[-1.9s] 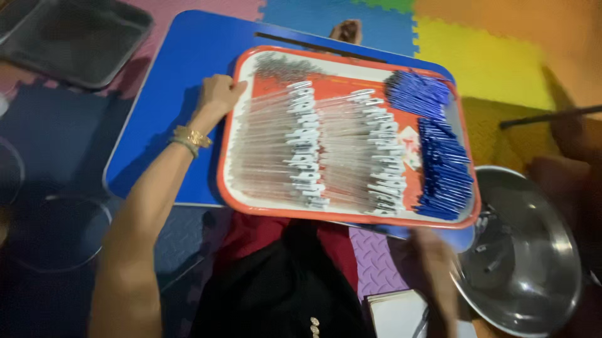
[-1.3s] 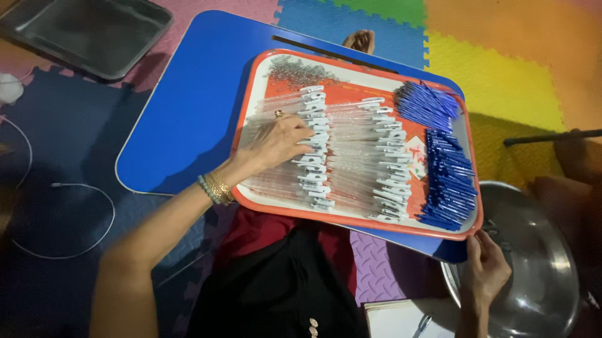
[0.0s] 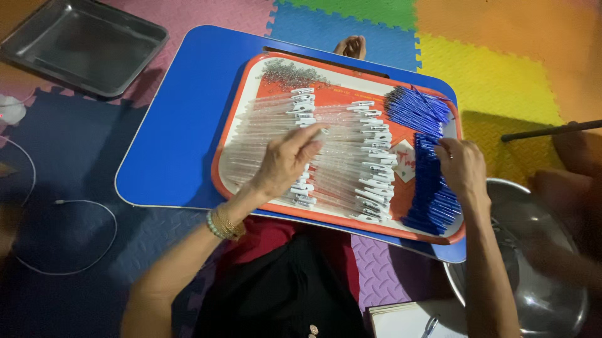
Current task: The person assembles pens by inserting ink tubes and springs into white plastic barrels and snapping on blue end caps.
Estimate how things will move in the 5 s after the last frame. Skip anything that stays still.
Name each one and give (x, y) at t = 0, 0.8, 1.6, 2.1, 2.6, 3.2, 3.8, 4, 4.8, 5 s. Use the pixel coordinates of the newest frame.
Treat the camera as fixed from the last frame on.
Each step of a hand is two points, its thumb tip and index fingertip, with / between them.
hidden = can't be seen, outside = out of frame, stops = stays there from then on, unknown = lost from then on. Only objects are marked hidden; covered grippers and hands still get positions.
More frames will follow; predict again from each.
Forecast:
orange and white tray of pen parts: (339, 147) (340, 147) (330, 164) (351, 173) (354, 169) (340, 161) (327, 166) (327, 169) (344, 146) (336, 144)
clear pen barrel with white clip: (310, 139) (230, 100) (195, 190) (216, 208) (279, 104) (251, 128) (220, 190) (231, 220) (323, 245) (327, 245)
left hand: (318, 146)/(326, 129) (238, 101)/(233, 91) (217, 167)/(210, 175) (238, 211)/(236, 214) (291, 110)/(272, 111) (266, 130)/(252, 137) (246, 173)/(241, 186) (260, 200)/(249, 213) (347, 215)/(348, 227) (349, 214)/(349, 223)
right hand: (433, 147)/(439, 141) (375, 137)/(381, 119) (400, 227)/(388, 234) (443, 194)/(433, 195) (446, 175)/(439, 178) (466, 234)/(441, 260) (439, 215)/(438, 222) (447, 186)/(446, 189) (472, 134)/(470, 150) (454, 161)/(455, 178)

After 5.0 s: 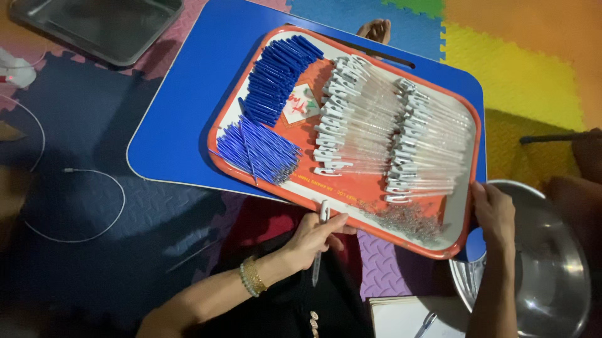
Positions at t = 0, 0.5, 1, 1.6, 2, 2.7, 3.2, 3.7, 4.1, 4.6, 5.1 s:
orange and white tray of pen parts: (350, 139) (352, 138) (332, 138) stops
clear pen barrel with white clip: (320, 240) (301, 251) (290, 234) (338, 124) (338, 176) stops
small metal spring: hidden hidden hidden hidden hidden hidden (290, 161) (313, 169) (289, 142) (239, 136) (231, 136)
left hand: (347, 215)/(346, 224) (331, 233)/(333, 247) (307, 216)/(323, 208) (353, 140)/(348, 121) (249, 172)/(255, 155) (262, 153)/(266, 136) (290, 166)/(292, 158) (306, 172)/(312, 166) (283, 147)/(291, 140) (234, 141)/(240, 129) (232, 143)/(235, 131)
right hand: (476, 183)/(473, 201) (472, 186)/(475, 188) (357, 210)/(357, 203) (356, 203)/(363, 200) (360, 203)/(366, 197) (277, 134)/(273, 146) (290, 164)/(292, 158) (310, 177)/(318, 166) (319, 177)/(325, 174) (252, 158)/(261, 151) (252, 162)/(259, 160)

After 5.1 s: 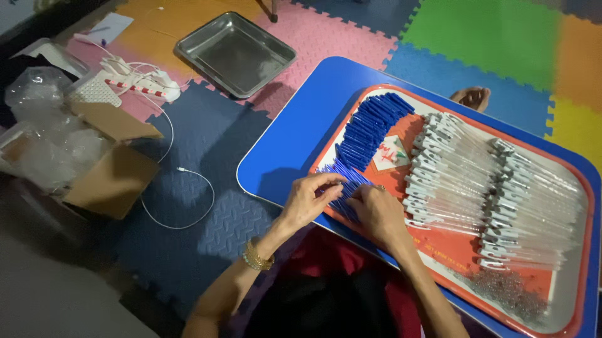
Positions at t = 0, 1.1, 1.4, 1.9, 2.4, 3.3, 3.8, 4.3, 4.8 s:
clear pen barrel with white clip: (435, 228) (435, 228) (435, 228) (435, 228) (431, 229) (422, 196) (434, 210) (362, 174) (347, 203)
thin blue ink tube: (354, 191) (432, 200) (426, 210) (407, 199) (395, 177) (449, 154) hidden hidden hidden
small metal spring: (342, 182) (386, 217) (391, 221) hidden hidden hidden hidden hidden hidden
left hand: (343, 188)/(347, 178) (384, 223)/(389, 213) (392, 228)/(393, 220) (395, 227)/(396, 215) (401, 207)/(400, 202) (442, 207)/(443, 187) (452, 215)/(456, 205) (367, 161)/(377, 138) (358, 190)/(368, 179)
right hand: (349, 205)/(354, 204) (411, 204)/(415, 203) (401, 217)/(408, 215) (419, 235)/(423, 227) (434, 237)/(434, 228) (425, 216)/(428, 212) (451, 227)/(453, 218) (398, 174)/(397, 166) (360, 162)/(368, 153)

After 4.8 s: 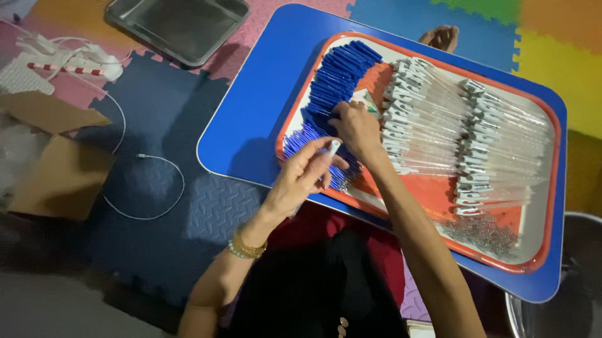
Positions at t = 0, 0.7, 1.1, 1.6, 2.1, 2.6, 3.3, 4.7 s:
clear pen barrel with white clip: (318, 171) (320, 169) (340, 187) (352, 199) (368, 211) (373, 212) (374, 214) (376, 223)
dark blue pen end cap: hidden (354, 166) (369, 189) (379, 209) (430, 179) (418, 193) (415, 196) (404, 209)
left hand: (328, 155)/(339, 141) (346, 170)/(345, 158) (364, 193)/(364, 184) (376, 206)/(375, 201) (383, 219)/(390, 207) (386, 219)/(399, 202) (383, 212)/(401, 199) (389, 209)/(406, 207)
right hand: (331, 123)/(337, 113) (367, 175)/(367, 167) (382, 196)/(376, 190) (376, 221)/(375, 209) (417, 200)/(439, 154) (418, 189)/(435, 173) (428, 190)/(431, 177) (412, 202)/(409, 195)

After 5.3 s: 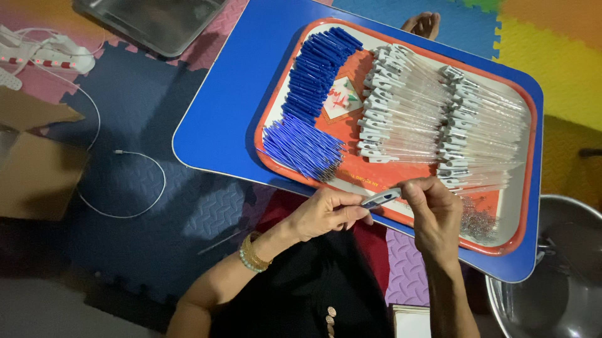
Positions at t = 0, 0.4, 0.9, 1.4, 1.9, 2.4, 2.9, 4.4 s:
clear pen barrel with white clip: (367, 204) (368, 204) (387, 201) (561, 299) (557, 299) hidden hidden hidden
dark blue pen end cap: (388, 197) (389, 197) (407, 194) hidden hidden hidden hidden hidden
left hand: (367, 212)/(376, 204) (373, 212)/(382, 206) (384, 213)/(394, 208) (294, 139)/(293, 119) (266, 119)/(263, 105) (269, 123)/(262, 104) (271, 124)/(264, 104) (343, 133)/(344, 131)
right hand: (405, 183)/(400, 192) (405, 187)/(403, 183) (403, 198)/(420, 179) outside (593, 266)/(570, 277) (589, 280)/(592, 284) (396, 173)/(395, 160) (382, 171)/(383, 168)

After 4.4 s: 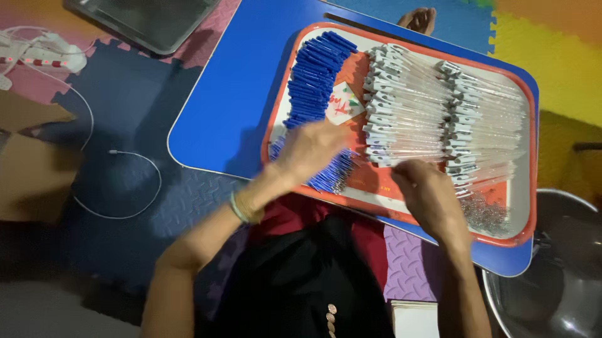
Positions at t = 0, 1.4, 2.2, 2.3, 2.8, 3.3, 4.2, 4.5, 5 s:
thin blue ink tube: hidden (442, 200) (466, 197) (474, 197) (504, 178) (493, 169) hidden hidden hidden
small metal spring: hidden (401, 198) (421, 190) (429, 189) (437, 164) (435, 171) hidden hidden hidden
clear pen barrel with white clip: hidden hidden (404, 153) (409, 153) (411, 166) (411, 172) (374, 109) (290, 113) (295, 148)
left hand: (351, 141)/(351, 138) (396, 201)/(405, 186) (382, 151)/(379, 145) (389, 145)/(389, 140) (419, 169)/(434, 141) (421, 177)/(433, 157) (382, 120)/(390, 92) (296, 118)/(303, 91) (302, 147)/(308, 127)
right hand: (394, 175)/(394, 171) (411, 198)/(413, 197) (442, 191)/(438, 196) (449, 189)/(442, 192) (468, 166)/(476, 171) (454, 168)/(465, 171) (399, 156)/(401, 147) (341, 132)/(339, 125) (332, 135)/(331, 128)

